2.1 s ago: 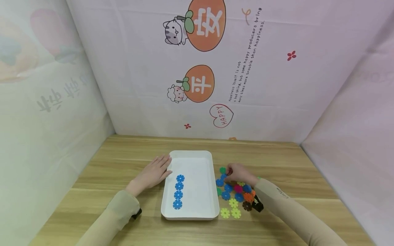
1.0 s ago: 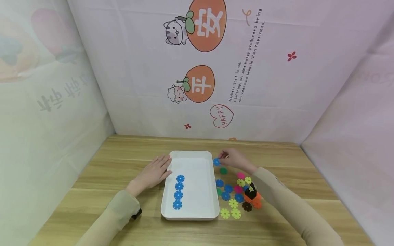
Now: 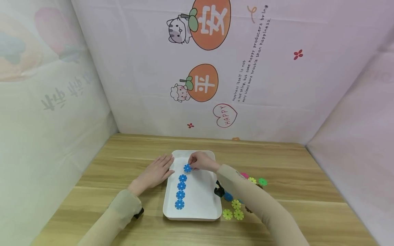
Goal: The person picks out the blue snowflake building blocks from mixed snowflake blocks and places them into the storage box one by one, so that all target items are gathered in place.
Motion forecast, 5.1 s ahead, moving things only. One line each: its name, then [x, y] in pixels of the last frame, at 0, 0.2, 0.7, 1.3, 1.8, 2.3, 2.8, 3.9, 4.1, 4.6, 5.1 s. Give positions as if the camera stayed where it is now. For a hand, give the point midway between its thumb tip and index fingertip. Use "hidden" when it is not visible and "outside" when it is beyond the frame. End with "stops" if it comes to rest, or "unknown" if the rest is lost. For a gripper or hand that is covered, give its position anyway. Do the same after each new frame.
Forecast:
right hand: [193, 166] [192, 167] [190, 167] [189, 167] [189, 166] [201, 165] [223, 167] [254, 191] [254, 191] [254, 191] [255, 187]

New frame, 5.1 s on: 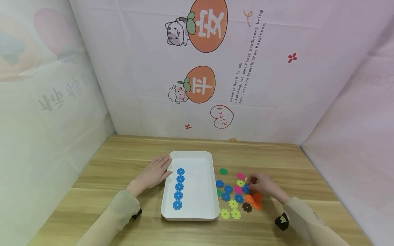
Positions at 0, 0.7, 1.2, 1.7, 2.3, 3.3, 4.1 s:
blue snowflake block: [246, 189] [227, 185] [206, 192] [198, 200] [195, 204] stops
right hand: [252, 186] [231, 182] [212, 190] [204, 197] [201, 201] [216, 189] [244, 198]

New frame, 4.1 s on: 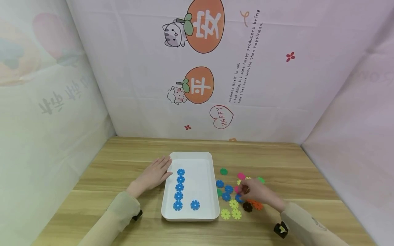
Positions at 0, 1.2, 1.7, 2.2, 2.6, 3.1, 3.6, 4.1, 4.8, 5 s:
blue snowflake block: [239, 198] [238, 197] [237, 197] [237, 197] [235, 192] [210, 186] [198, 193] [196, 195] stops
right hand: [244, 197] [244, 199] [242, 199] [243, 197] [240, 188] [216, 183] [203, 190] stops

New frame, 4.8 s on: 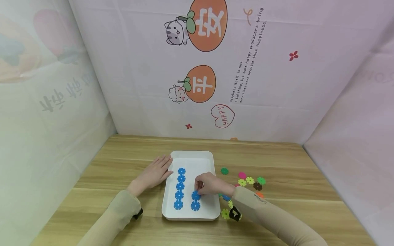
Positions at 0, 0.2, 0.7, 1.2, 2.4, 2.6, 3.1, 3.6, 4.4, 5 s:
blue snowflake block: [229, 189] [229, 189] [229, 189] [229, 189] [229, 187] [229, 187] [231, 185] [219, 177] [198, 185] [196, 186]
right hand: [201, 192] [201, 191] [216, 183] [232, 186] [233, 188] [233, 188] [235, 184] [225, 175] [203, 182] [202, 183]

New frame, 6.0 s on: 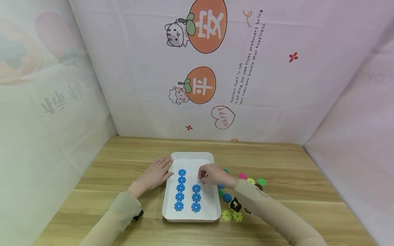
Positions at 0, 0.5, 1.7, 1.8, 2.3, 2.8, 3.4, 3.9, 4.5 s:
blue snowflake block: [227, 197] [227, 197] [227, 197] [227, 196] [227, 197] [227, 188] [216, 177] [200, 176] [198, 179]
right hand: [204, 181] [219, 180] [231, 198] [230, 198] [233, 195] [233, 184] [222, 174] [205, 174] [202, 175]

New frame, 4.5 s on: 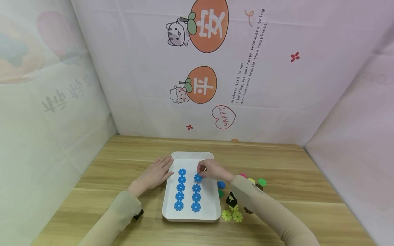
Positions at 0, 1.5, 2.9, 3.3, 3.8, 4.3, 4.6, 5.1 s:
blue snowflake block: [222, 184] [222, 184] [221, 184] [223, 182] [220, 168] [202, 168] [199, 170] [199, 172]
right hand: [202, 175] [203, 173] [226, 185] [229, 182] [227, 166] [208, 165] [205, 168] [204, 169]

